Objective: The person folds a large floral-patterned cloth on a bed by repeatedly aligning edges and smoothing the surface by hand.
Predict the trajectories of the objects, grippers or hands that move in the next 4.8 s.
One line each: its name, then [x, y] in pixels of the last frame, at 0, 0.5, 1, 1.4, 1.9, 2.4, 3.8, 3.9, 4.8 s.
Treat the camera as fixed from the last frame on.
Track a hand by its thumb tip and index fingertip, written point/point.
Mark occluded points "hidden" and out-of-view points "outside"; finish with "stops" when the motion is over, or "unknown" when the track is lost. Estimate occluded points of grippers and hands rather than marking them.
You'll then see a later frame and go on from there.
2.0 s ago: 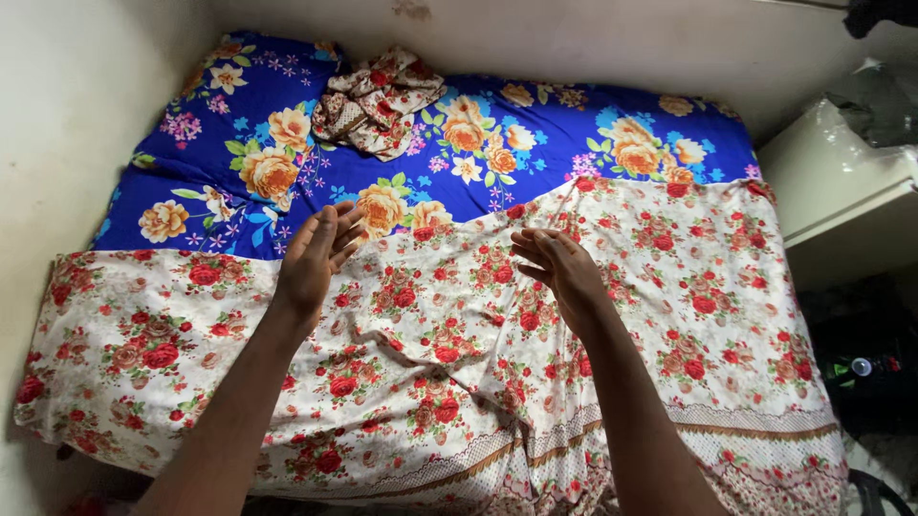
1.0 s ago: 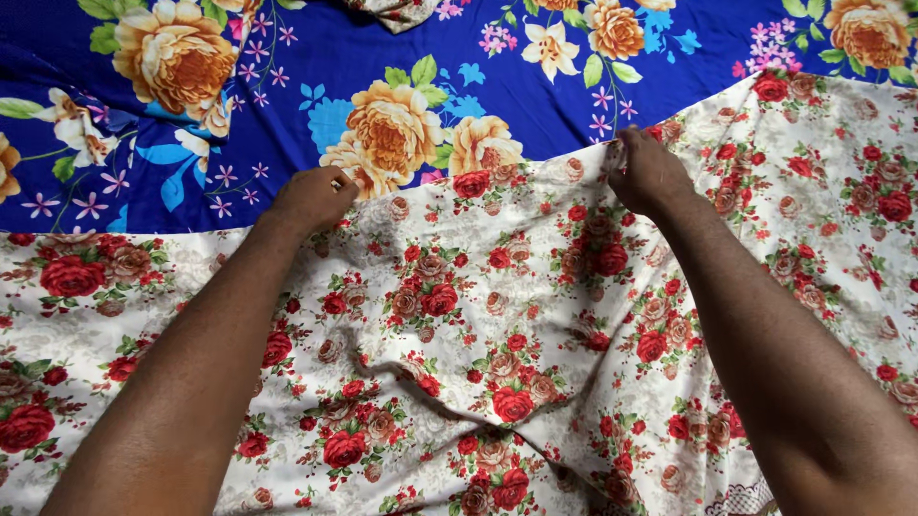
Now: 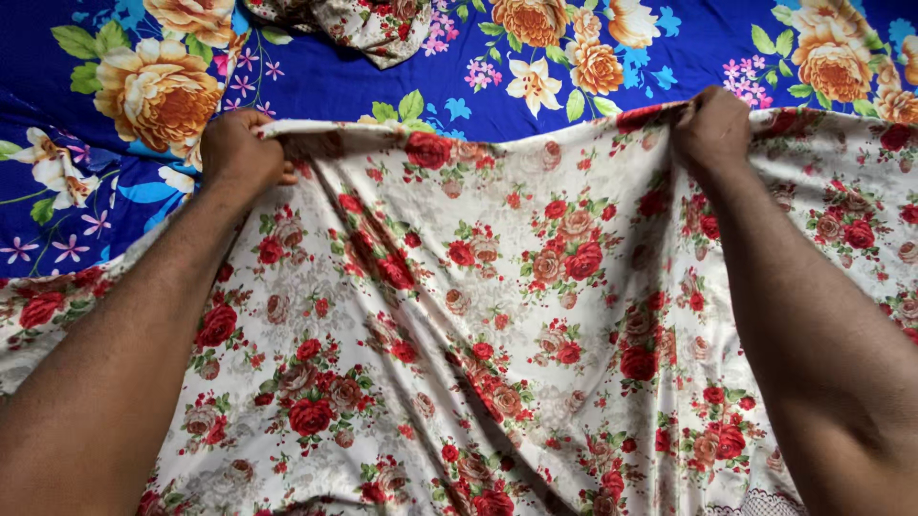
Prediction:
large white sheet with red roses: [488, 365] [449, 273] [433, 304] [416, 314] [425, 322] [497, 293] [568, 241] stops
right hand: [691, 106]/[693, 109] [665, 38]/[666, 37] [575, 33]/[579, 28] [501, 50]/[521, 26] [526, 81]/[566, 41] [559, 183]/[598, 147] [369, 315]/[391, 264] [342, 306]/[361, 255] [216, 196]/[230, 159]

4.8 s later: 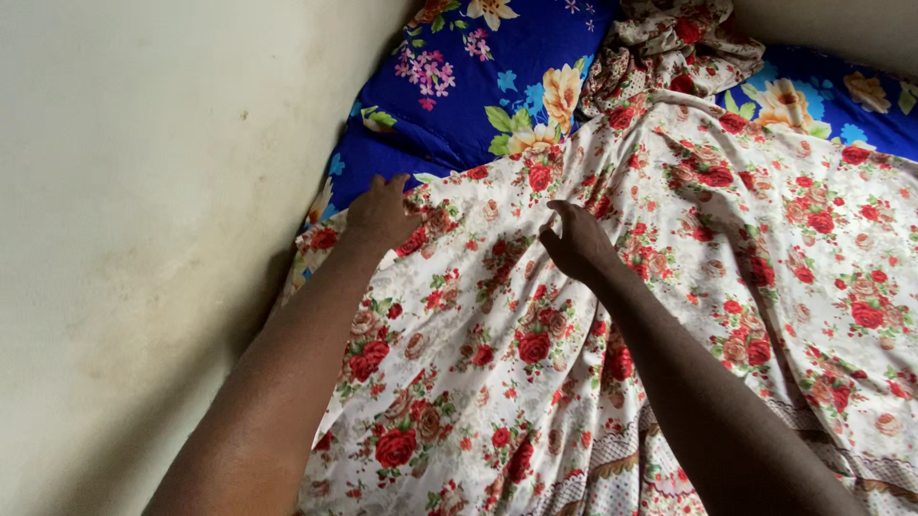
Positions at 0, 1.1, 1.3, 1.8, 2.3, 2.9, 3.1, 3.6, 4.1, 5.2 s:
large white sheet with red roses: [674, 308] [497, 267] [494, 229] [507, 234] [492, 185] [507, 215] [578, 206] [621, 260] [676, 305] [576, 469]
left hand: [421, 217]/[401, 173] [281, 4]/[268, 4] outside outside outside [349, 12]/outside [369, 57]/[329, 22] [427, 252]/[402, 205] [397, 374]/[370, 326] outside
right hand: [542, 229]/[551, 201] [587, 2]/outside outside outside outside [433, 47]/[451, 11] [427, 99]/[447, 63] [476, 237]/[473, 213] [482, 370]/[476, 338] outside

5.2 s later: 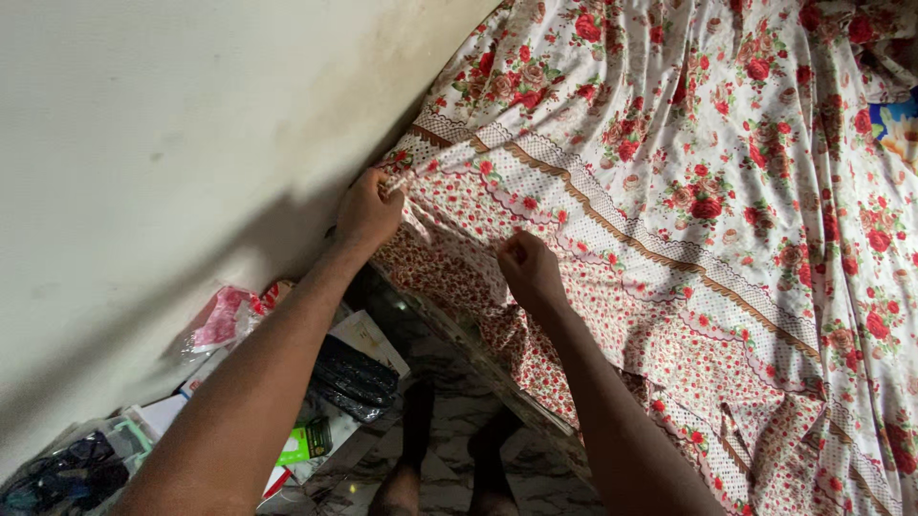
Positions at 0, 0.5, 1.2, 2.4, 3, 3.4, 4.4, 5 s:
large white sheet with red roses: [724, 208] [666, 210] [747, 344] [810, 458] [793, 392] [764, 380] [735, 289] [735, 289]
left hand: [401, 189]/[384, 183] [324, 203]/[291, 170] [513, 342]/[512, 325] [618, 398]/[601, 395] [558, 360]/[548, 354] [532, 299]/[534, 293] outside outside
right hand: [502, 251]/[508, 255] [393, 234]/[387, 218] [634, 422]/[630, 408] outside outside outside outside outside

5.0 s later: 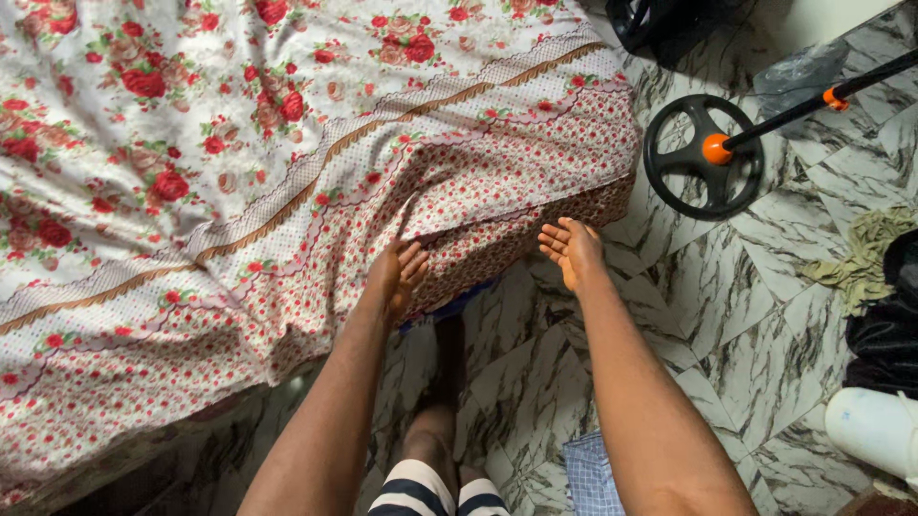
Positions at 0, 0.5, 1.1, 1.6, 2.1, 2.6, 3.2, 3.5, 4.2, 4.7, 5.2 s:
large white sheet with red roses: [215, 143] [249, 113] [267, 121] [238, 142] [244, 160] [243, 161] [105, 200] stops
left hand: [397, 243]/[406, 240] [415, 237]/[424, 241] [388, 243]/[393, 254] [382, 272]/[391, 270] [372, 295]/[367, 304] [374, 310]/[380, 308] [425, 297]/[418, 279] [388, 361]/[391, 303] outside outside unknown
right hand: [568, 221]/[562, 220] [577, 194]/[570, 201] [618, 161]/[610, 167] [634, 125]/[601, 129] [668, 132]/[642, 127] [655, 155]/[657, 153] [715, 148]/[696, 143] [803, 164]/[767, 152] [494, 401]/[443, 374] outside outside

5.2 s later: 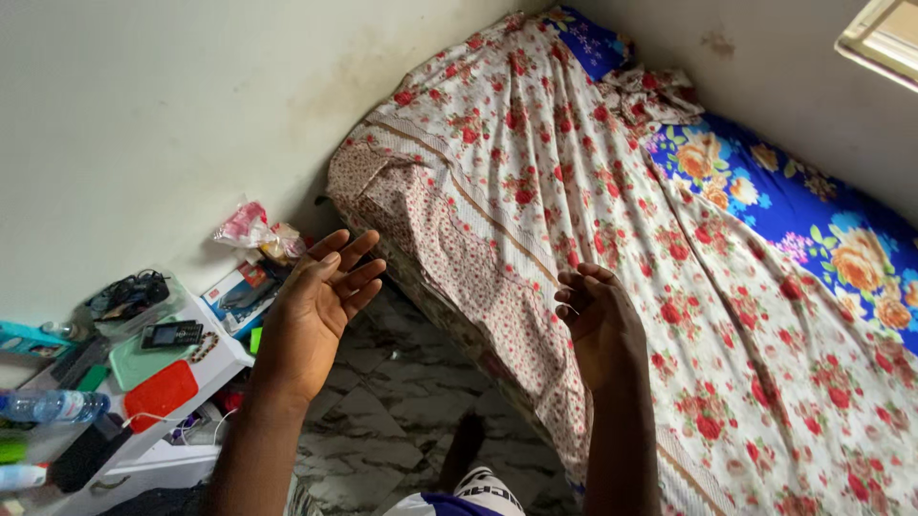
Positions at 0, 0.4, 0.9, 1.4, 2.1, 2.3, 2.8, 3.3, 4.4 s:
large white sheet with red roses: [610, 251] [610, 251] [610, 251] [610, 251] [610, 251] [610, 251] [521, 220] [532, 220] [525, 230]
left hand: [331, 258]/[347, 235] [368, 160]/[382, 147] [409, 51]/[424, 51] [439, 38]/[450, 40] [476, 82]/[479, 77] [486, 77]/[491, 63] [486, 68]/[504, 45] [475, 56]/[483, 44] [397, 80]/[397, 76]
right hand: [595, 281]/[583, 269] [568, 189]/[557, 182] [578, 149]/[572, 145] [575, 135]/[572, 136] [585, 152]/[589, 155] [593, 147]/[596, 139] [607, 151]/[612, 154] [615, 166]/[620, 169] [611, 228]/[619, 226]

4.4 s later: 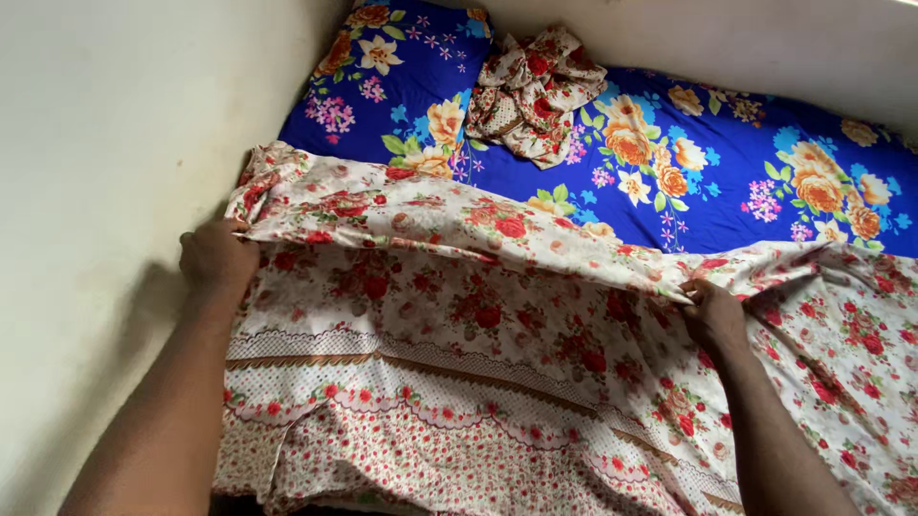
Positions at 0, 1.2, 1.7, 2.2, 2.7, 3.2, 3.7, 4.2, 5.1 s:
large white sheet with red roses: [552, 337] [598, 365] [594, 380] [592, 392] [590, 402] [602, 408] [626, 374] stops
left hand: [251, 241]/[245, 231] [199, 438]/[192, 424] [212, 505]/[205, 500] outside/[224, 496] [210, 464]/[229, 458] [165, 474]/[189, 454] outside/[309, 493] outside outside
right hand: [678, 301]/[684, 288] [701, 514]/[706, 502] outside outside outside [431, 512]/[437, 478] outside outside outside

